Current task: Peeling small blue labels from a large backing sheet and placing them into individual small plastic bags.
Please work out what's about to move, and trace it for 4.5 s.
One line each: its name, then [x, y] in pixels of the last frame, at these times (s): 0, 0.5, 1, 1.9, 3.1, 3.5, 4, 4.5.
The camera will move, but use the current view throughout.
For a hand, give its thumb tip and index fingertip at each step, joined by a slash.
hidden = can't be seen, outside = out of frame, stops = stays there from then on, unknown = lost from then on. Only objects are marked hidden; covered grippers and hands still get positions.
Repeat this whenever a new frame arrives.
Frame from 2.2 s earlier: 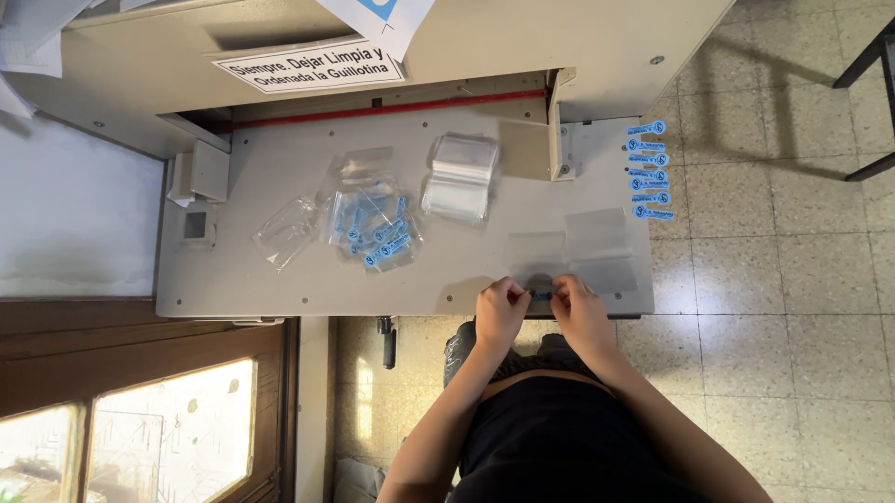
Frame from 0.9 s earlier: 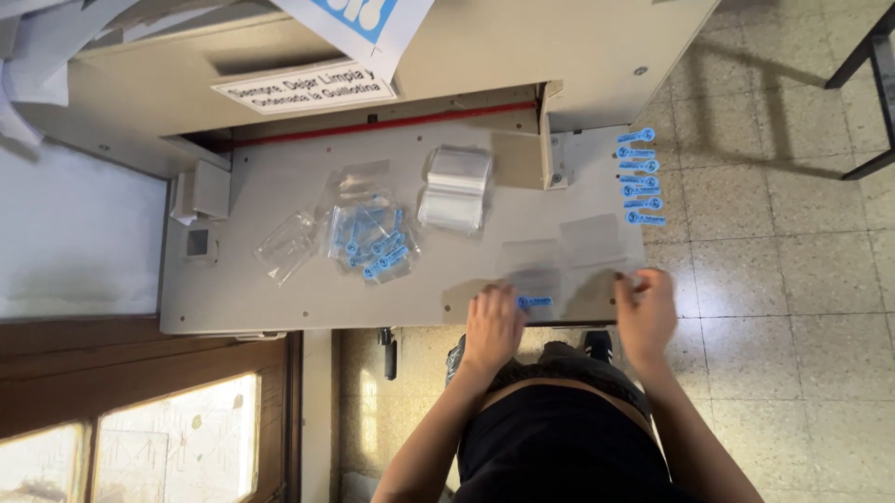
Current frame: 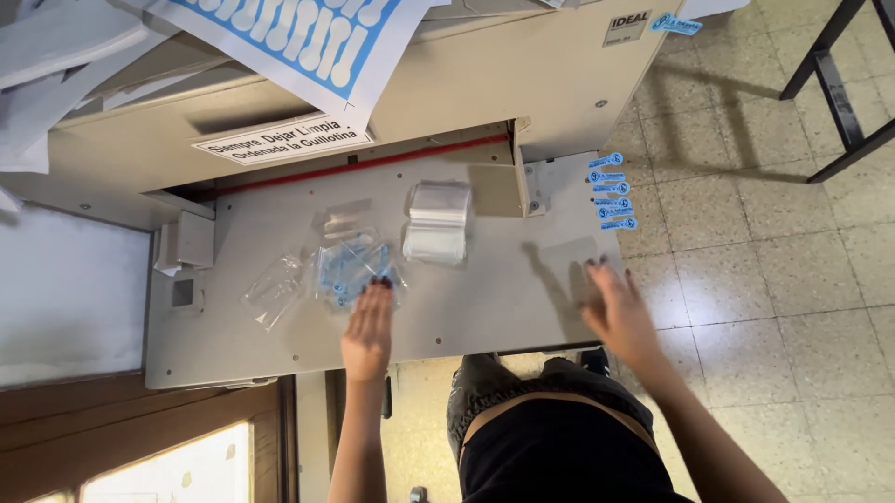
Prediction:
small clear plastic bag: [573, 275] [546, 285] [547, 286] [551, 285] [576, 287] [589, 294] [586, 283] [556, 294]
small blue label: [427, 309] [376, 299] stops
small blue label: [595, 253] [560, 274] [598, 268] [582, 268] [646, 204] [710, 187] [702, 202] [641, 276]
left hand: [380, 306]/[390, 290] [538, 318]/[542, 282] [532, 281]/[524, 251] [530, 257]/[529, 263] [560, 290]/[561, 274] [552, 311]/[555, 313] [536, 298]/[543, 295] [538, 272]/[545, 275]
right hand: [586, 303]/[592, 267] [543, 337]/[556, 293] [575, 324]/[601, 287] [569, 333]/[586, 295] [606, 266]/[652, 222] [645, 244]/[706, 208] [648, 253]/[699, 223] [603, 330]/[640, 291]

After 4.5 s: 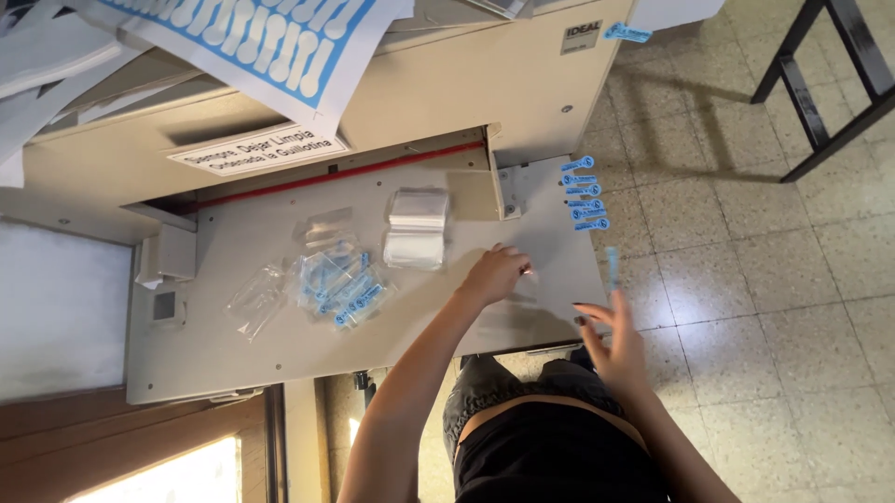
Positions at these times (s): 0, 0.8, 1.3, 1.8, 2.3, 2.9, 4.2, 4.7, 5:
small clear plastic bag: [352, 291] [352, 291] [352, 291] [352, 291] [352, 291] [352, 291] [354, 296] [362, 295] [334, 327]
small clear plastic bag: [537, 291] [516, 300] [509, 297] stops
small blue label: [358, 305] [358, 305] [358, 305] [358, 305] [358, 305] [358, 305] hidden [363, 296] [342, 315]
small blue label: [613, 267] [543, 275] [520, 325] [521, 323] [518, 325] [520, 323] [511, 324] stops
left hand: [518, 270]/[525, 272] [512, 323]/[511, 289] [508, 329]/[504, 330] [507, 332]/[502, 326] [503, 328]/[499, 321] [508, 330]/[501, 321] [383, 305]/[374, 290] [339, 303]/[343, 299] [324, 326]/[326, 322]
right hand: [580, 322]/[614, 283] [549, 322]/[550, 293] [530, 325]/[533, 329] [526, 326]/[536, 329] [530, 325]/[536, 333] [533, 324]/[537, 334] [536, 322]/[544, 331] [395, 322]/[404, 301] [315, 323]/[315, 314]

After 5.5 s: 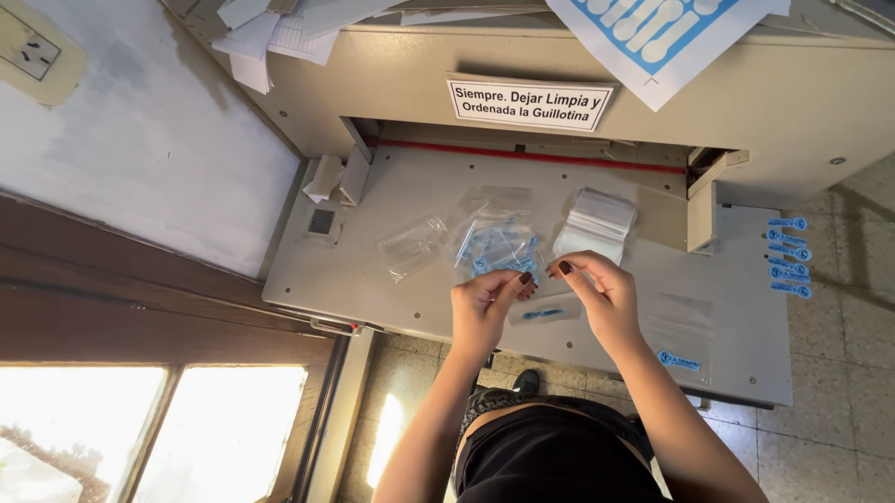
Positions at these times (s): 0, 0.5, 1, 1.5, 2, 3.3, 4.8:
small clear plastic bag: [543, 296] [565, 280] [581, 284] [559, 275] [543, 314] [533, 309] [633, 298]
small blue label: [543, 314] [557, 305] [577, 302] [561, 282] [542, 301] [530, 295] hidden
left hand: [526, 277]/[531, 282] [544, 296]/[547, 284] [549, 315]/[550, 312] [543, 304]/[546, 311] [531, 311]/[540, 312] [540, 314]/[541, 312] [645, 302]/[634, 285]
right hand: [560, 263]/[552, 271] [594, 243]/[584, 253] [632, 229]/[619, 235] [671, 247]/[602, 236] [564, 311]/[581, 278] [565, 311]/[556, 304] [644, 294]/[645, 300]

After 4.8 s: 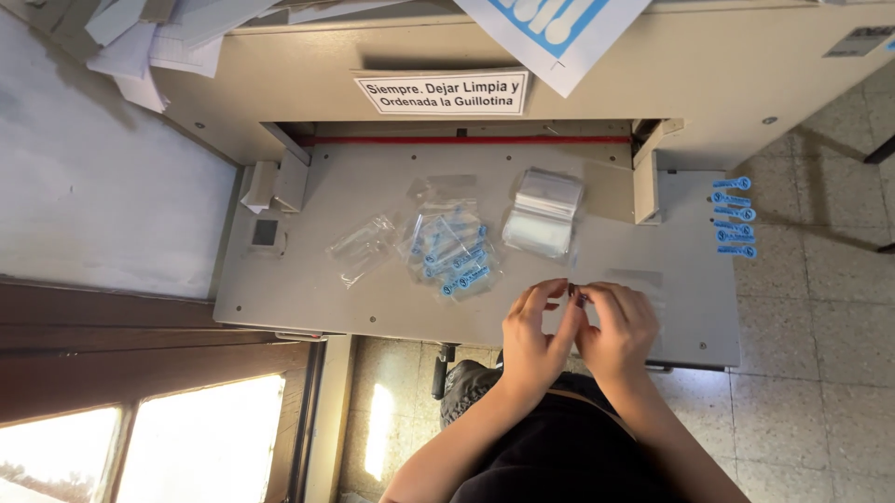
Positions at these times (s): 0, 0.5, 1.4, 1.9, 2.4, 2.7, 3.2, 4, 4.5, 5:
small clear plastic bag: [562, 296] [549, 295] [550, 307] [528, 292] [566, 317] [553, 305] [555, 303] [550, 309] stops
small blue label: hidden [570, 292] [602, 308] [692, 316] [651, 290] [549, 345] [550, 344] [553, 340] stops
left hand: [573, 300]/[563, 282] [518, 282]/[528, 287] [523, 286]/[531, 282] [494, 281]/[509, 275] [525, 281]/[535, 289] [530, 287]/[524, 276] [550, 316]/[568, 295] [546, 342]/[542, 347] [550, 348]/[553, 346] [545, 346]/[538, 343]
right hand: [577, 288]/[577, 294] [590, 295]/[583, 304] [630, 312]/[624, 319] [702, 322]/[699, 324] [647, 302]/[604, 299] [559, 341]/[549, 322] [562, 343]/[552, 325] [570, 347]/[585, 338] [574, 334]/[570, 344] [574, 336]/[571, 340]

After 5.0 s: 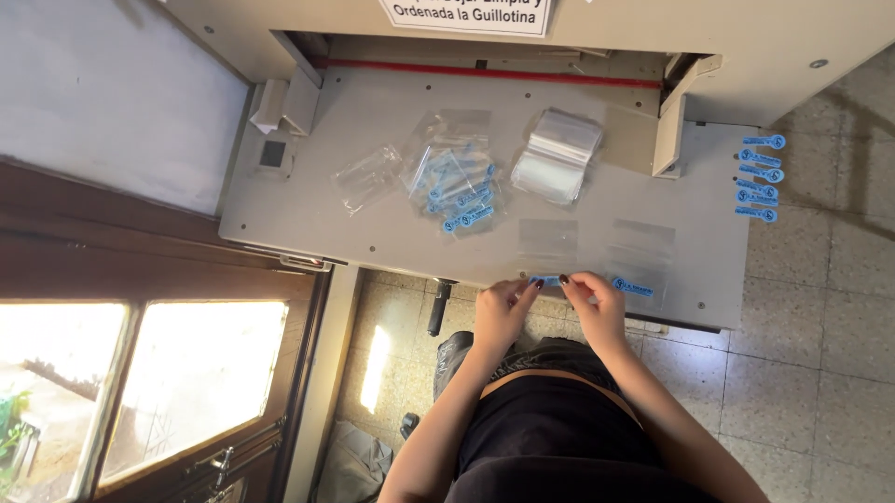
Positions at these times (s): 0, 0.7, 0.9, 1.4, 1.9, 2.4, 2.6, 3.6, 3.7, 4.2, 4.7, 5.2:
small clear plastic bag: [547, 254] [550, 259] [549, 258] [549, 257] [548, 253] [543, 253] [533, 266] [461, 191] [461, 191] [461, 191] hidden hidden
small clear plastic bag: [640, 261] [640, 261] [640, 261] [640, 261] [640, 261] [644, 256] [639, 278] hidden hidden [539, 290] [509, 197] [460, 197]
small blue label: [547, 281] [550, 286] [547, 287] [545, 283] [543, 281] [554, 280] [536, 266] [464, 207] [464, 207] [464, 207] hidden hidden
small blue label: [632, 288] [632, 288] [632, 288] [632, 288] [632, 288] hidden hidden hidden hidden hidden hidden [467, 219]
left hand: [534, 284]/[529, 282] [528, 288]/[528, 287] [528, 287]/[529, 288] [525, 283]/[525, 286] [527, 282]/[523, 283] [541, 303]/[551, 279] [532, 287]/[539, 282] [524, 332]/[509, 342] [509, 324]/[525, 314] [544, 256]/[547, 258] [484, 172]/[490, 165] [455, 203]/[454, 189]
right hand: [566, 279]/[563, 284] [563, 287]/[566, 295] [561, 289]/[567, 295] [557, 286]/[564, 292] [559, 284]/[564, 293] [589, 287]/[614, 255] [634, 316]/[623, 291] [524, 288]/[501, 315] [535, 275]/[511, 305] [551, 289]/[543, 295] [584, 224]/[585, 221] [754, 215]/[755, 226]

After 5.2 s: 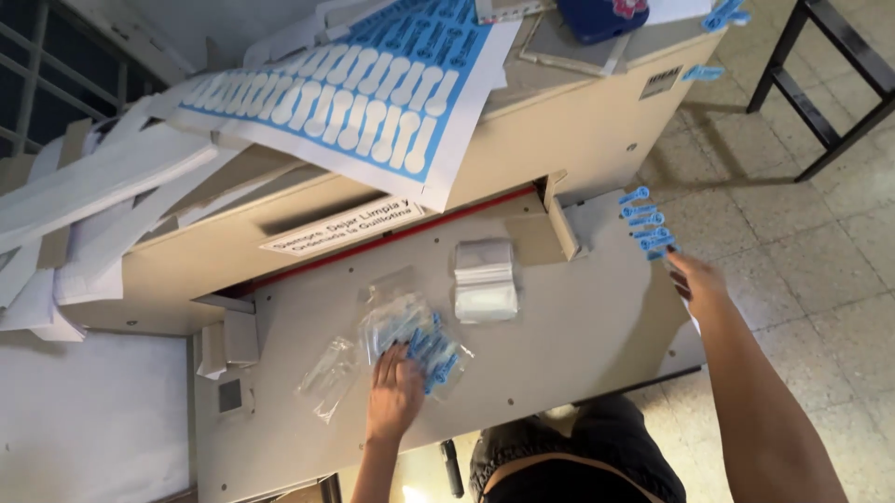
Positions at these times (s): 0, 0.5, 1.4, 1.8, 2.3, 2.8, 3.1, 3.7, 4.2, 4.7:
small clear plastic bag: hidden hidden [501, 301] [605, 341] [643, 337] [644, 329] [645, 332] [649, 335] [667, 330] [667, 330]
small blue label: [661, 253] [796, 273] [836, 137] [763, 278] [687, 255] [662, 238] [661, 235] [676, 265] [676, 310] [677, 354]
left hand: [421, 374]/[414, 364] [531, 325]/[510, 292] [521, 309]/[520, 305] [588, 341]/[587, 338] [645, 371]/[637, 369] [648, 368]/[648, 377] [650, 369]/[647, 376] [632, 361]/[633, 396] [713, 348]/[704, 340] [655, 359]/[648, 351]
right hand: [666, 254]/[673, 259] [770, 271]/[782, 270] [756, 169]/[824, 147] [725, 326]/[719, 288] [671, 306]/[689, 258] [650, 285]/[660, 239] [641, 285]/[659, 239] [689, 284]/[671, 274] [719, 324]/[736, 372] [692, 356]/[685, 356]

